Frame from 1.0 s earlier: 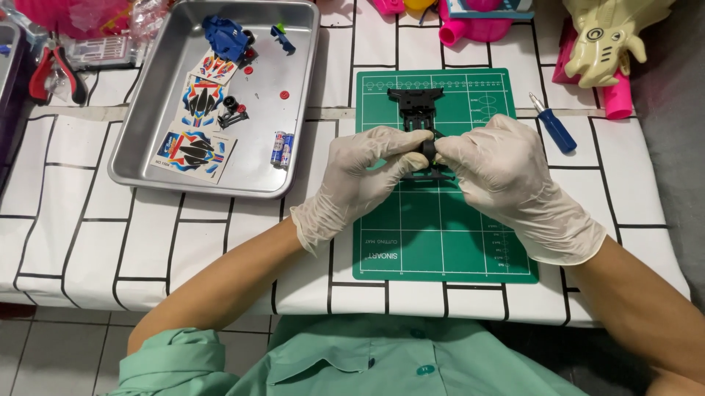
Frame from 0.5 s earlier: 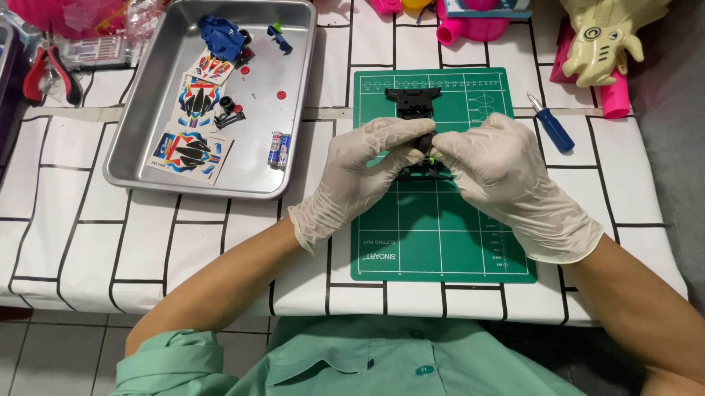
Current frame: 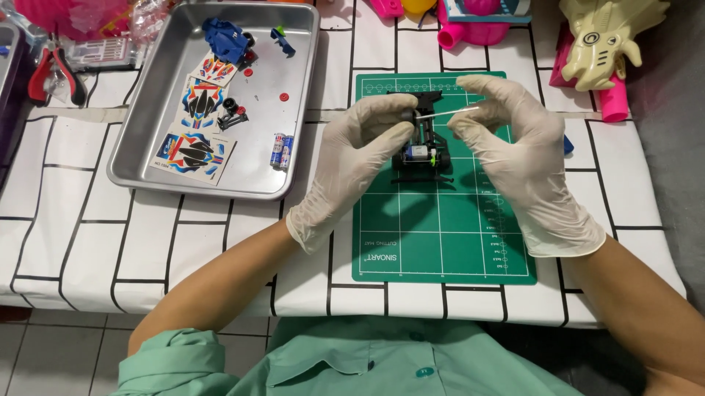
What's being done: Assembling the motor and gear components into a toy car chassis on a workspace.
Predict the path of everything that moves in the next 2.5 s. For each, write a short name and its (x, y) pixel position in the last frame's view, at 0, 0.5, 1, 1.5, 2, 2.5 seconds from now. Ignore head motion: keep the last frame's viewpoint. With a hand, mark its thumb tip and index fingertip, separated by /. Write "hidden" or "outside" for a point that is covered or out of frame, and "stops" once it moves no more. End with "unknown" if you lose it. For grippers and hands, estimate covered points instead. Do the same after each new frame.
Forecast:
black wheel with metal axle: (425, 116) (428, 128) (447, 123) (470, 101) (463, 110) (459, 114)
left hand: (416, 126)/(415, 98) (433, 142)/(427, 118) (421, 129)/(417, 93) (404, 109)/(390, 70) (408, 118)/(404, 72) (410, 119)/(409, 75)
right hand: (452, 118)/(458, 85) (427, 140)/(429, 123) (446, 120)/(445, 108) (478, 101)/(471, 95) (476, 110)/(468, 103) (474, 112)/(464, 106)

